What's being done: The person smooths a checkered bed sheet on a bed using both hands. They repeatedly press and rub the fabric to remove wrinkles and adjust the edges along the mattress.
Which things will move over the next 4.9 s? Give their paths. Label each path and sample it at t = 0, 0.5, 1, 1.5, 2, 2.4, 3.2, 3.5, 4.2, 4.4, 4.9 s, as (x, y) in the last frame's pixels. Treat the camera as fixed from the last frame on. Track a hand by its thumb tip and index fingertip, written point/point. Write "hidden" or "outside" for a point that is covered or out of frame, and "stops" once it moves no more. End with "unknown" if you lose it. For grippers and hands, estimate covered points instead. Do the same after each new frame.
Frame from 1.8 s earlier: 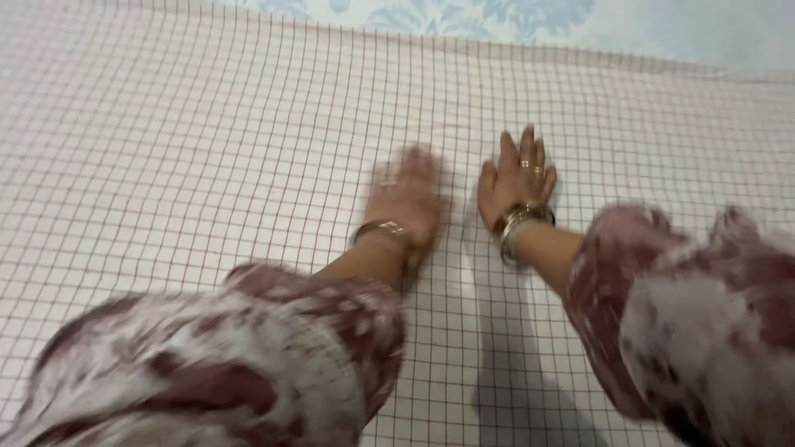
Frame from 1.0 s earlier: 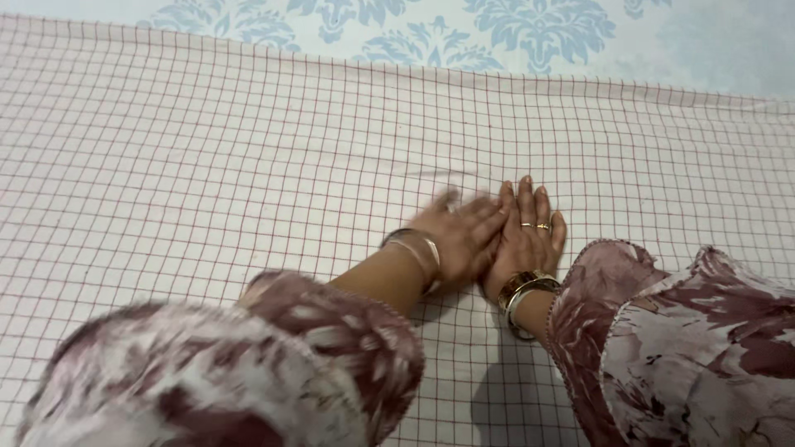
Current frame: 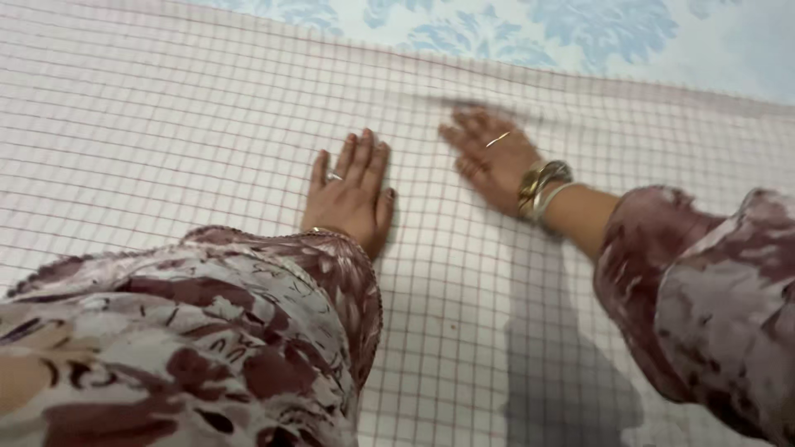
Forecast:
white and red checkered bed sheet: (452, 325) (469, 339) (468, 344) (478, 353) (481, 342) (480, 339) (450, 335) (450, 325) (416, 275) (417, 242) (401, 197)
left hand: (391, 190)/(381, 143) (401, 217)/(388, 159) (417, 235)/(401, 170) (418, 240)/(403, 175) (407, 233)/(393, 173) (404, 229)/(390, 167) (380, 206)/(362, 151) (459, 194)/(450, 150) (436, 228)/(425, 188) (413, 239)/(411, 195) (342, 221)/(304, 182)
right hand: (456, 163)/(441, 129) (461, 161)/(453, 127) (434, 184)/(415, 143) (407, 143)/(392, 106) (506, 84)/(520, 46) (500, 109)/(532, 79) (564, 165)/(596, 130) (440, 244)/(446, 191) (459, 240)/(470, 196) (460, 237)/(478, 194) (556, 244)/(589, 217)

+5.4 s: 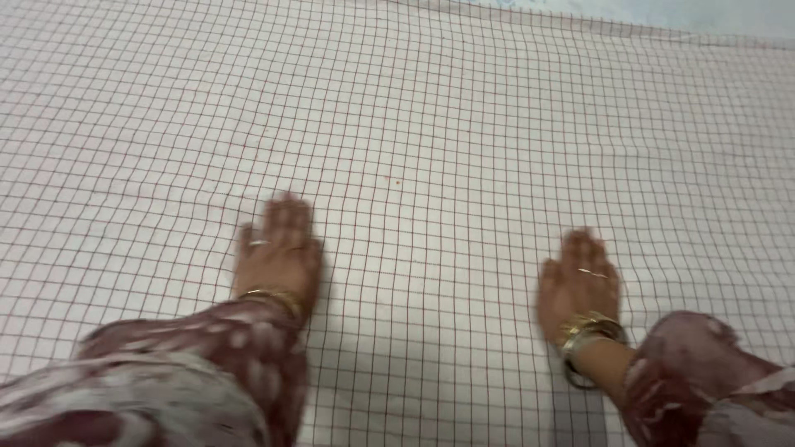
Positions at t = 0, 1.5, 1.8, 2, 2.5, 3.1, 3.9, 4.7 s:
white and red checkered bed sheet: (397, 183) (343, 143) (339, 138) (314, 145) (242, 138) (296, 147) (321, 179) (287, 187)
left hand: (315, 241)/(302, 200) (289, 309)/(290, 259) (199, 294)/(182, 250) (140, 295)/(113, 263) outside (131, 318)/(156, 263) (144, 277)/(173, 233) (73, 303)/(108, 255)
right hand: (550, 263)/(580, 232) (379, 297)/(407, 253) (441, 304)/(480, 274) (362, 296)/(398, 253) (228, 319)/(255, 264) (219, 274)/(255, 227) (209, 236)/(235, 198) (215, 245)/(247, 209)

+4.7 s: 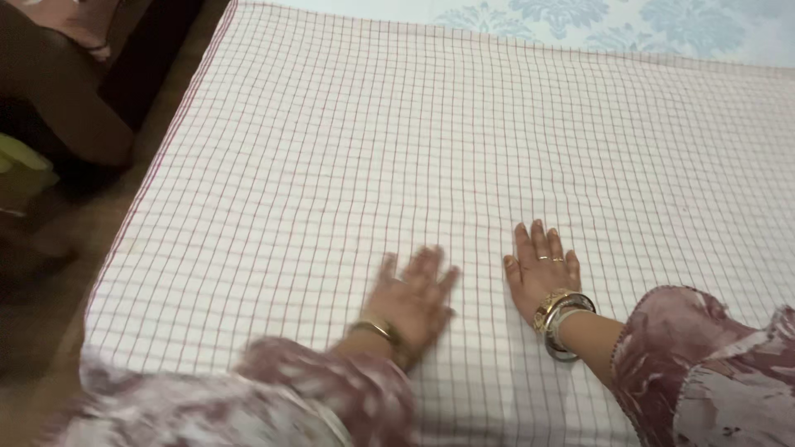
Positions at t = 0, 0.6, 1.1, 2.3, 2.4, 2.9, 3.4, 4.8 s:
white and red checkered bed sheet: (658, 205) (586, 210) (549, 163) (610, 187) (615, 180) (562, 169) (567, 188) (631, 127)
left hand: (442, 306)/(445, 265) (195, 321)/(121, 350) (212, 331)/(218, 365) (288, 339)/(286, 361) (253, 338)/(256, 363) (103, 332)/(136, 340) (91, 343)/(106, 350) (384, 331)/(345, 276)
right hand: (509, 258)/(522, 226) (461, 388)/(485, 379) (392, 375)/(392, 381) (386, 386)/(396, 395) (392, 389)/(401, 396) (393, 390)/(397, 390) (409, 395)/(410, 398) (600, 349)/(590, 344)

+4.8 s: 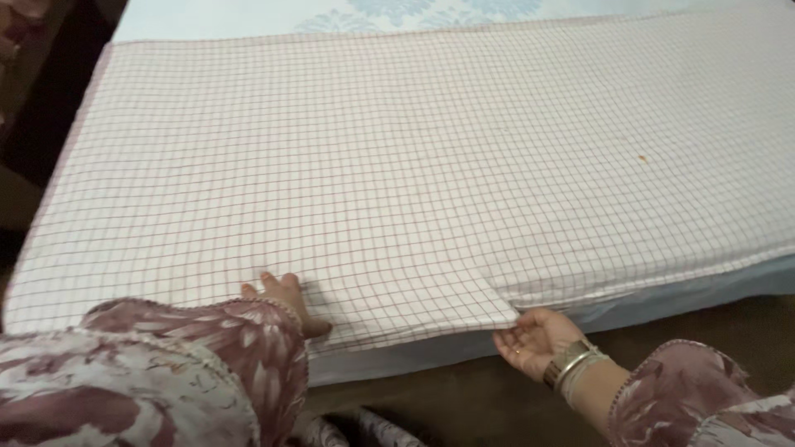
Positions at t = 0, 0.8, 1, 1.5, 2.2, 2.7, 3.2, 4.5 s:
white and red checkered bed sheet: (509, 130) (494, 153) (481, 154) (495, 138) (484, 129) (470, 112) (473, 104) (476, 112)
left hand: (327, 330)/(286, 286) (294, 332)/(280, 298) (389, 338)/(386, 298) (384, 307)/(387, 320) (375, 330)/(361, 341) (412, 245)/(369, 192) (423, 259)/(365, 202) (434, 280)/(369, 224)
right hand: (516, 319)/(510, 316) (511, 338)/(508, 342) (522, 334)/(514, 337) (504, 329)/(505, 334) (512, 336)/(515, 339) (398, 231)/(400, 196) (517, 201)/(545, 175) (590, 219)/(607, 212)

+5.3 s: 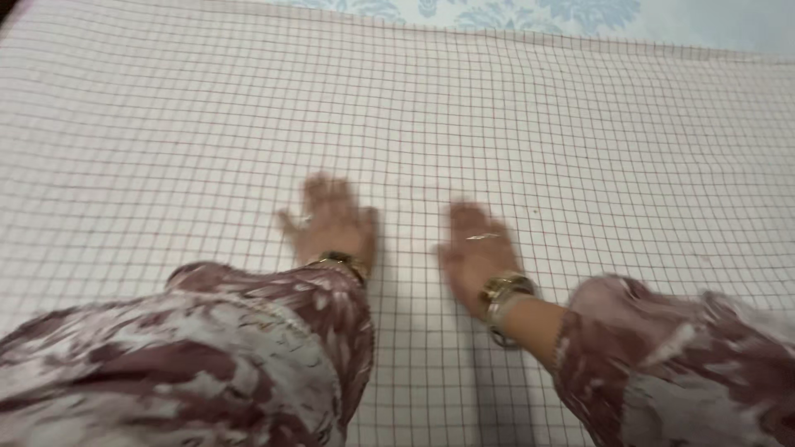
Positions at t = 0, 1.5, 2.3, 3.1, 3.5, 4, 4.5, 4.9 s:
white and red checkered bed sheet: (535, 211) (499, 214) (497, 223) (529, 182) (487, 166) (491, 155) (503, 153) (459, 150)
left hand: (370, 209)/(342, 179) (372, 240)/(349, 186) (350, 229)/(321, 184) (335, 200)/(301, 167) (466, 270)/(442, 221) (449, 271)/(422, 217) (454, 271)/(429, 217) (401, 262)/(376, 211)
right hand: (448, 250)/(462, 212) (398, 167)/(384, 138) (548, 155)/(560, 127) (644, 236)/(669, 214) (512, 269)/(517, 231) (665, 259)/(693, 234) (667, 263)/(705, 238) (621, 256)/(661, 227)

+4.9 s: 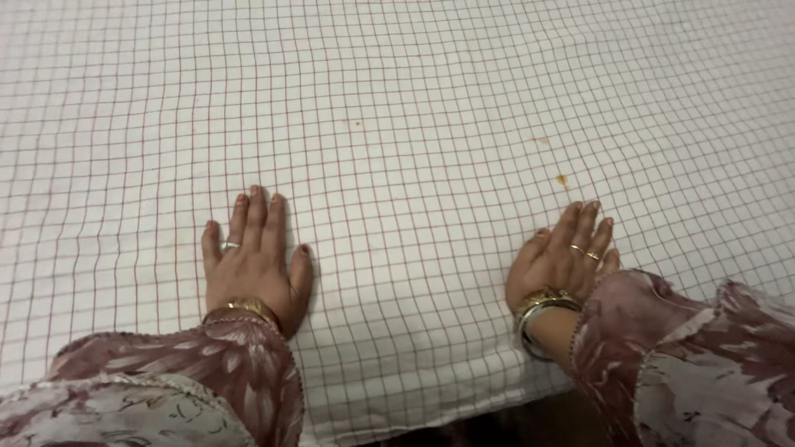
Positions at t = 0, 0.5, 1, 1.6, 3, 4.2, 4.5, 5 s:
white and red checkered bed sheet: (358, 123) (231, 110) (206, 115) (190, 113) (98, 132) outside (21, 243) (57, 261)
left hand: (298, 249)/(270, 195) (351, 266)/(338, 222) (286, 290)/(268, 228) (388, 277)/(371, 228) (298, 245)/(269, 205) (298, 208)/(273, 161) (309, 220)/(274, 165) (345, 236)/(319, 182)
right hand: (540, 233)/(581, 201) (419, 224)/(458, 195) (479, 251)/(510, 218) (597, 267)/(644, 258) (599, 265)/(651, 262) (437, 163)/(453, 126) (424, 202)/(412, 171) (368, 146)/(350, 111)

